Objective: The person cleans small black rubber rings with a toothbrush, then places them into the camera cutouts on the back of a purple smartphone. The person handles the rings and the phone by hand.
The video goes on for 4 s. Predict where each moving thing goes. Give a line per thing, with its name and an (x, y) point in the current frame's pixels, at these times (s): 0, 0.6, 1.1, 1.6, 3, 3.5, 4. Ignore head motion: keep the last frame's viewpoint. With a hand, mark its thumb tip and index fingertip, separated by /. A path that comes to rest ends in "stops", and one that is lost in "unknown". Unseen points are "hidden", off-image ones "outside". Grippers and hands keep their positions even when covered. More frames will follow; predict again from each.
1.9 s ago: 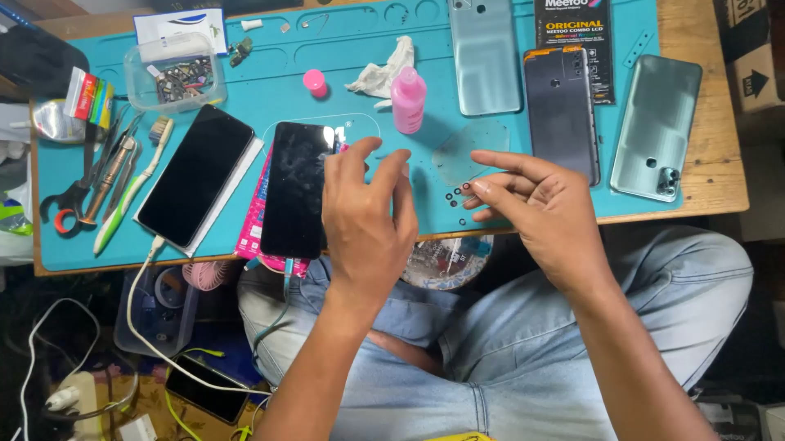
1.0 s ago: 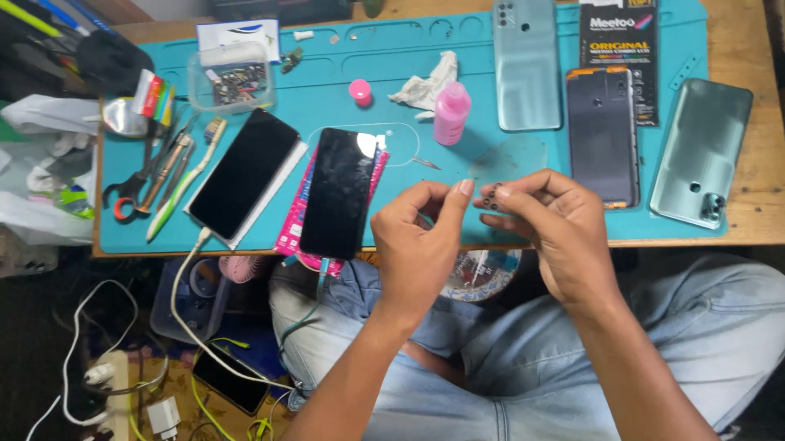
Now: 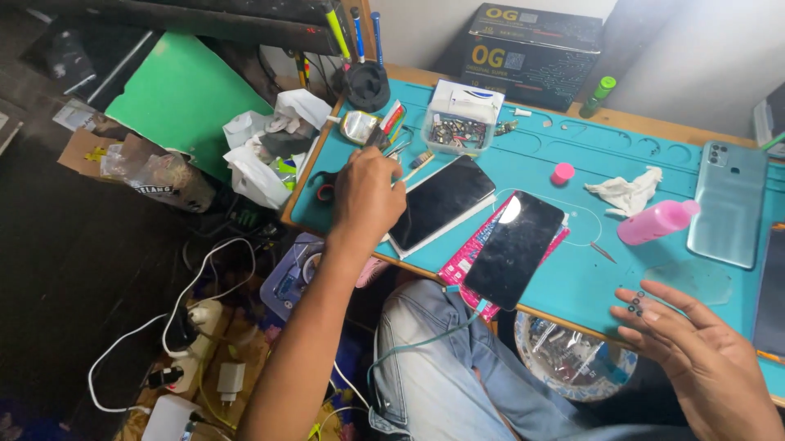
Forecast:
green and white toothbrush: (390, 186) (575, 313) (632, 331) (626, 313) (610, 299) (616, 299) (625, 305)
small clear camera lens cover with black rings: (635, 305) (645, 314) (684, 332) (682, 336) (667, 312) (665, 323) (666, 323)
left hand: (399, 181)/(398, 174) (580, 320)/(603, 306) (640, 335)/(662, 321) (621, 314)/(641, 303) (655, 305)/(651, 313) (651, 310)/(654, 316) (660, 321)/(666, 327)
right hand: (646, 311)/(639, 285) (650, 326)/(644, 294) (692, 345)/(693, 301) (693, 349)/(688, 305) (706, 308)/(705, 311) (679, 320)/(673, 295) (674, 335)/(677, 316)

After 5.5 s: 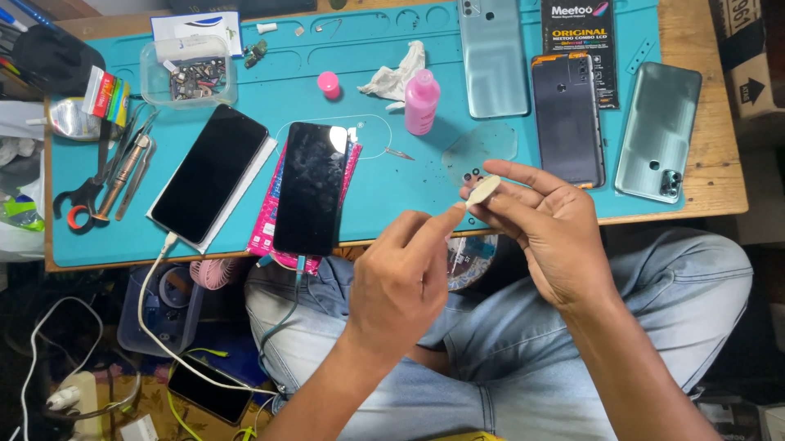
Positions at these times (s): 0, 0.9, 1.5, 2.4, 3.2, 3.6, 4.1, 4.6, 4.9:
green and white toothbrush: (435, 233) (122, 178) (125, 189) stops
small clear camera lens cover with black rings: (473, 178) (466, 181) (467, 160) (463, 158) (459, 161) (459, 161) (459, 160) (511, 151) (536, 167)
left hand: (432, 233)/(462, 212) (129, 175)/(125, 152) (442, 154)/(454, 155) (443, 157)/(455, 154) (445, 164)/(456, 164) (445, 166)/(455, 164) (446, 165)/(455, 164) (416, 153)/(425, 149) (405, 165)/(412, 162)
right hand: (482, 197)/(485, 165) (477, 193)/(474, 174) (474, 176)/(479, 152) (464, 169)/(466, 147) (456, 170)/(462, 152) (456, 171)/(461, 154) (457, 170)/(462, 154) (505, 158)/(509, 157) (528, 180)/(540, 167)

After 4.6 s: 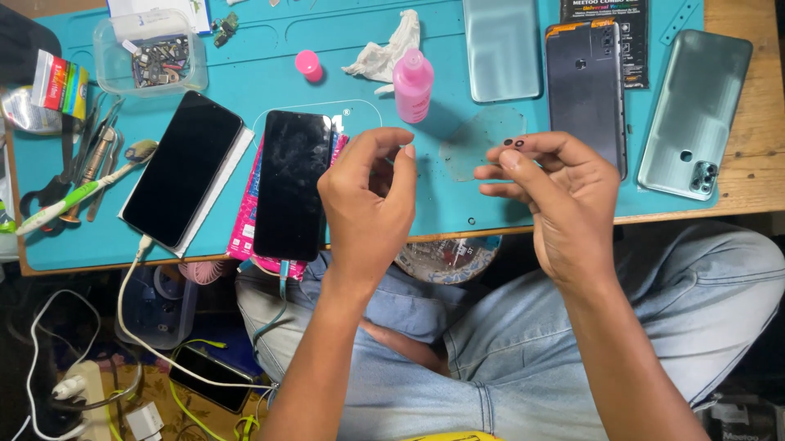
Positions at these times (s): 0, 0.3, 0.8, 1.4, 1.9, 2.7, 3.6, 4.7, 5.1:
small clear camera lens cover with black rings: (513, 145) (542, 163) (520, 177) (505, 181) (483, 149) (481, 148) (470, 147) stops
small thin metal blade: (390, 145) (390, 145) (390, 145) (399, 148) (449, 165) (462, 161) stops
left hand: (403, 149)/(413, 144) (390, 163)/(398, 159) (386, 150)/(383, 136) (374, 149)/(378, 156) (439, 168)/(450, 166) (447, 168)/(455, 171) stops
right hand: (505, 154)/(511, 151) (532, 177)/(546, 162) (525, 195)/(522, 169) (526, 196)/(510, 176) (482, 157)/(485, 152) (480, 159)/(482, 146) (476, 156)/(477, 141) (476, 150)/(481, 144) (479, 151)/(485, 144)

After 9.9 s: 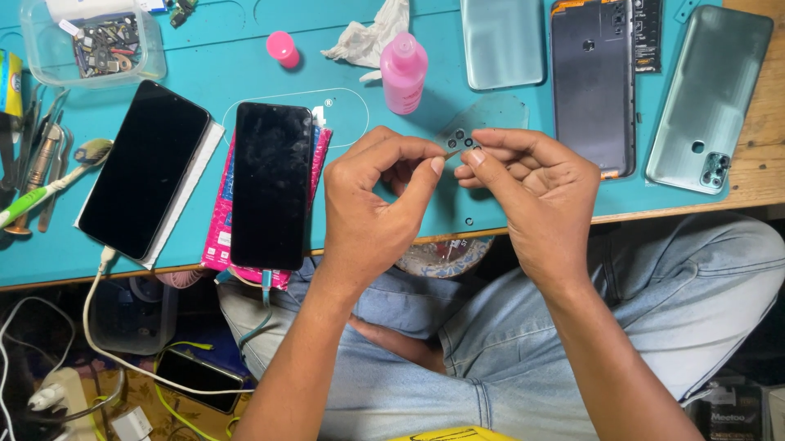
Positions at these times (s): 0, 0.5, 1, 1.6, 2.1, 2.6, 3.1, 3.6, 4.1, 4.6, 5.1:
small clear camera lens cover with black rings: (461, 141) (462, 141) (462, 141) (476, 160) (521, 228) (519, 242) (478, 161) (480, 167) (471, 163) stops
small thin metal blade: (449, 156) (449, 157) (448, 157) (422, 148) (426, 145) (430, 147) (437, 158) (446, 165) (449, 171) (453, 174) (454, 175)
left hand: (436, 159)/(445, 162) (436, 161)/(444, 164) (436, 159)/(445, 162) (409, 152)/(416, 154) (413, 151)/(420, 153) (416, 152)/(423, 154) (423, 161)/(429, 167) (433, 169)/(439, 175) (437, 174)/(444, 179) stops
right hand: (474, 152)/(476, 137) (473, 151)/(477, 138) (473, 151)/(476, 138) (478, 160)/(488, 155) (543, 215)/(558, 234) (539, 222)/(554, 246) (480, 168)/(483, 149) (482, 164)/(473, 154) (475, 158)/(471, 136) (476, 153)/(469, 139) (475, 158)/(467, 141)

